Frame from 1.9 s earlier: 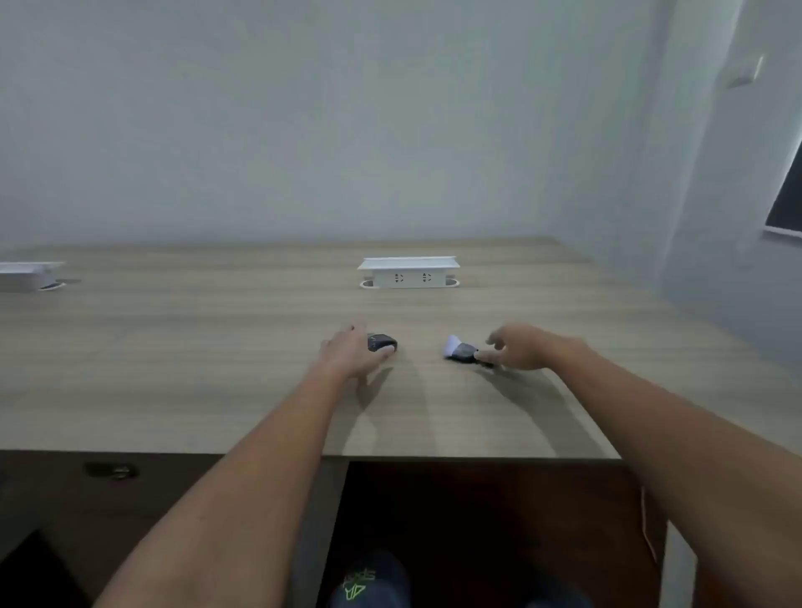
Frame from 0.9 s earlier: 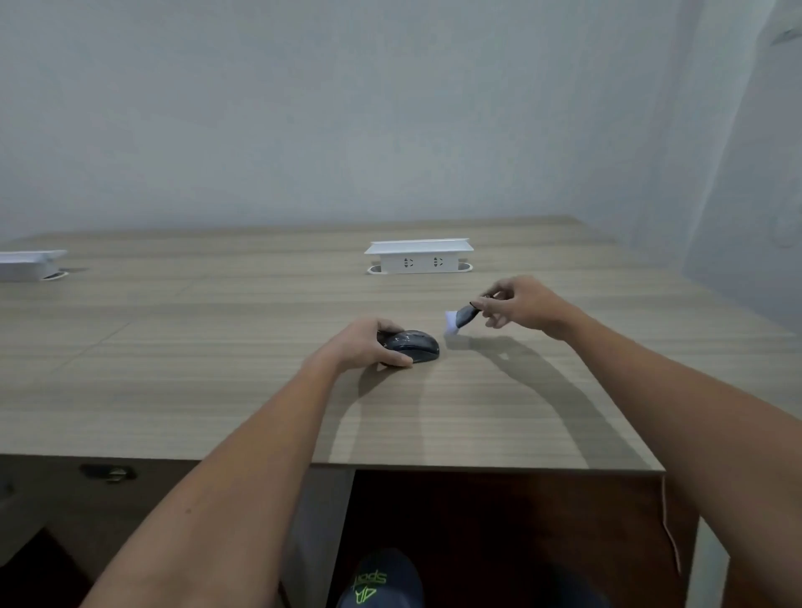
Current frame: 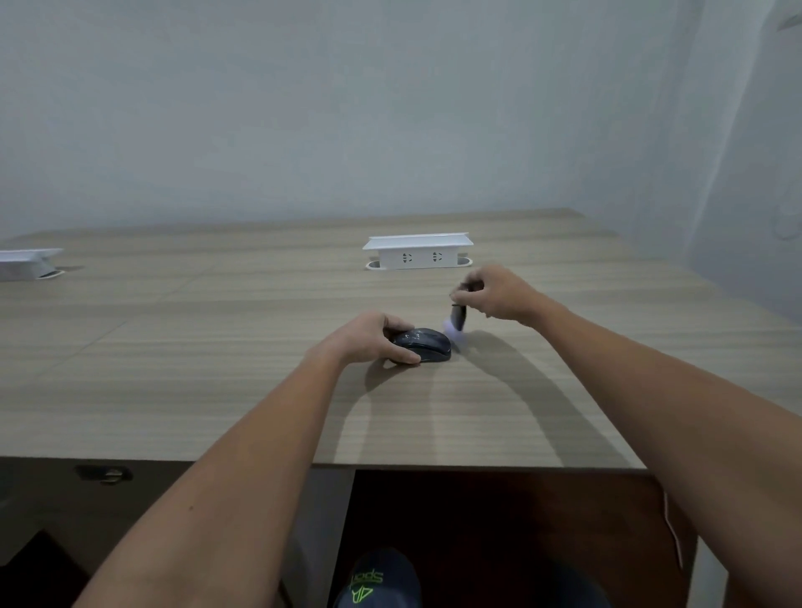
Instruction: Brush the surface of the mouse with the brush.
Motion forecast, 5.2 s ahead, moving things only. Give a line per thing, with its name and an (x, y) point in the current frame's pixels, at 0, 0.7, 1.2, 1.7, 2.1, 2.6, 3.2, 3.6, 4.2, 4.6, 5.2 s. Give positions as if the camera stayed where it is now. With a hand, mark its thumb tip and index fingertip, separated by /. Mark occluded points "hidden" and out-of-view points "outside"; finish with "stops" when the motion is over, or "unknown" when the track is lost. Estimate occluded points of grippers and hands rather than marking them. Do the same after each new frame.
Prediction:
small black brush with pale bristles: (459, 313) (445, 313) (455, 315) (477, 321) (454, 316) (461, 320) (454, 311) (431, 303) (429, 307) (457, 311) (454, 308)
right hand: (456, 297)/(461, 305) (452, 297)/(457, 306) (460, 300)/(463, 307) (470, 308)/(471, 315) (460, 305)/(463, 314) (460, 306)/(457, 312) (449, 300)/(457, 310) (431, 288)/(450, 301) (430, 295)/(442, 305) (454, 298)/(458, 311) (451, 296)/(456, 309)

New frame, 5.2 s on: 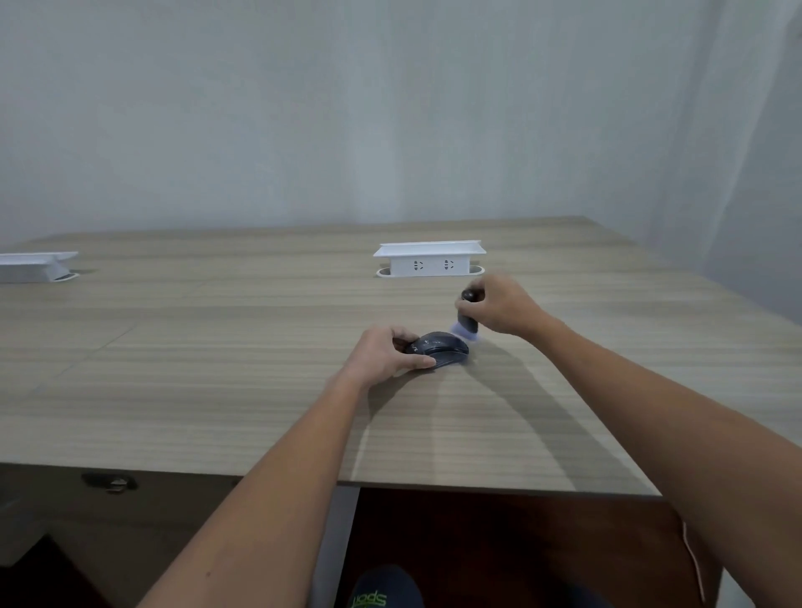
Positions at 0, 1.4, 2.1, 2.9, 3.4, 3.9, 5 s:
small black brush with pale bristles: (469, 318) (463, 324) (490, 333) (464, 344) (472, 338) (478, 339) (455, 346)
left hand: (433, 366)/(424, 350) (439, 364)/(423, 355) (436, 338)/(435, 333) (434, 337)/(435, 339) stops
right hand: (465, 306)/(471, 320) (467, 309)/(469, 321) (494, 322)/(496, 331) (468, 332)/(467, 335) (471, 325)/(471, 331) (477, 327)/(480, 337) (461, 331)/(472, 345)

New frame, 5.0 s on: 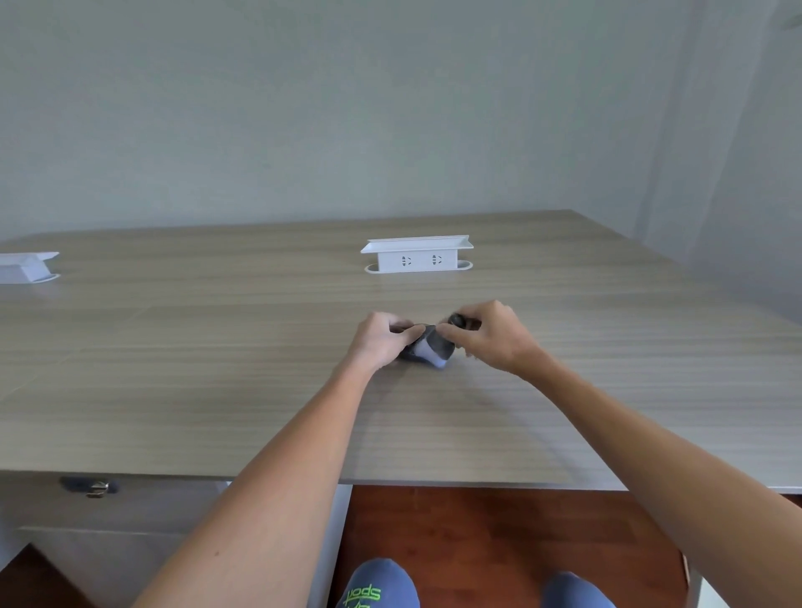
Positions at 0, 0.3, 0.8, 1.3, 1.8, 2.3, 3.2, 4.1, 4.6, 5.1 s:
black computer mouse: (415, 343) (415, 344) (424, 342) (416, 343) (426, 343) (428, 343) (427, 348) (435, 348) stops
small black brush with pale bristles: (441, 341) (442, 342) (467, 323) (442, 342) (472, 320) (447, 311) (462, 325) (459, 323) (448, 303) (473, 317)
left hand: (420, 327)/(419, 331) (420, 327)/(419, 330) (420, 326)/(419, 332) (420, 325)/(420, 330) (420, 328)/(421, 330) (432, 356)/(430, 342) (432, 329)/(419, 344) (423, 371)/(423, 333) (425, 366)/(431, 340) (425, 369)/(428, 349)
right hand: (447, 326)/(459, 340) (447, 329)/(457, 341) (466, 318)/(471, 329) (449, 332)/(452, 341) (477, 310)/(481, 322) (447, 299)/(461, 312) (470, 310)/(472, 327) (459, 312)/(472, 321) (451, 289)/(467, 303) (468, 305)/(486, 306)

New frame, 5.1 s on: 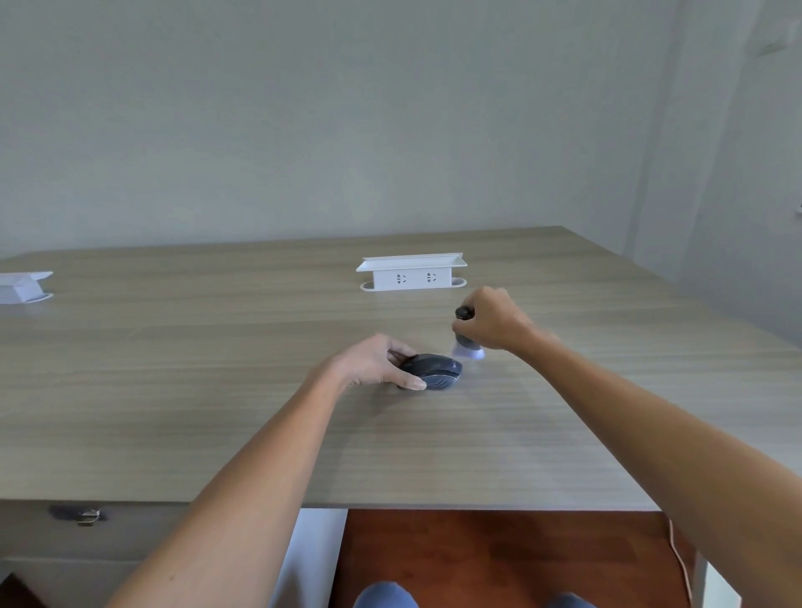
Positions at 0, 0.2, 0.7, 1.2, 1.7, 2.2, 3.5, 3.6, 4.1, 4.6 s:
small black brush with pale bristles: (467, 337) (443, 342) (459, 337) (472, 340) (453, 342) (460, 336) (447, 339) (470, 341) (462, 346) (465, 350)
left hand: (421, 389)/(424, 369) (424, 390)/(423, 371) (424, 388)/(421, 373) (426, 389)/(422, 372) (426, 390)/(419, 371) (427, 388)/(419, 371) (428, 388)/(419, 372) (428, 388)/(419, 372) (433, 357)/(415, 368) (418, 357)/(423, 349)
right hand: (462, 325)/(480, 327) (447, 327)/(468, 337) (458, 325)/(473, 333) (466, 329)/(485, 334) (459, 329)/(468, 342) (459, 324)/(475, 334) (454, 325)/(468, 336) (468, 331)/(480, 339) (467, 334)/(477, 347) (467, 340)/(474, 352)

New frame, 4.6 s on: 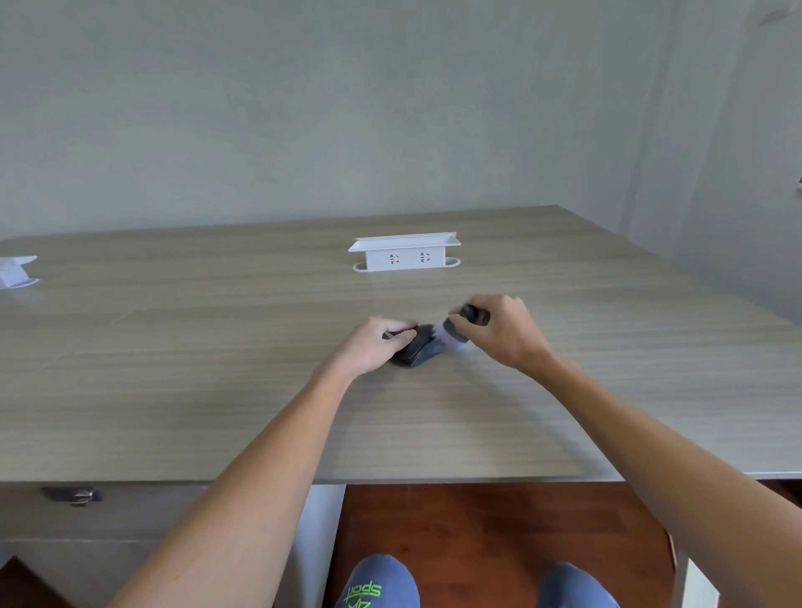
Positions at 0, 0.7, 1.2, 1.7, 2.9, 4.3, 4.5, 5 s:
small black brush with pale bristles: (457, 327) (449, 339) (462, 330) (451, 337) (442, 338) (467, 314) (470, 322) (459, 334)
left hand: (410, 335)/(416, 327) (414, 332)/(418, 323) (413, 333)/(416, 324) (412, 332)/(416, 323) (413, 332)/(415, 324) (413, 332)/(416, 322) (413, 332)/(417, 323) (412, 327)/(415, 343)
right hand: (459, 316)/(466, 328) (452, 324)/(457, 336) (460, 316)/(464, 328) (451, 324)/(456, 334) (441, 323)/(450, 334) (470, 301)/(479, 315) (471, 310)/(477, 322) (464, 322)/(481, 334)

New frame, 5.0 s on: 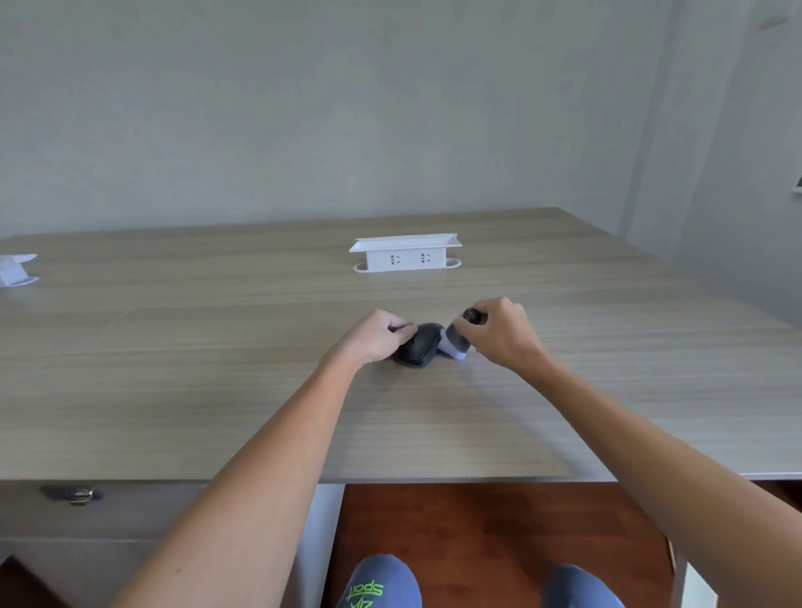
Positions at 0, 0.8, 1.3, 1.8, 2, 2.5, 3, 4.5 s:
black computer mouse: (417, 345) (428, 348) stops
small black brush with pale bristles: (460, 335) (468, 333) (471, 341) (476, 335) (465, 339) (476, 327) (479, 335) (470, 327)
left hand: (413, 328)/(416, 344) (420, 367)/(427, 323) (421, 361)/(425, 329) (419, 360)/(426, 334) (419, 361)/(428, 333) (419, 361)/(426, 338) stops

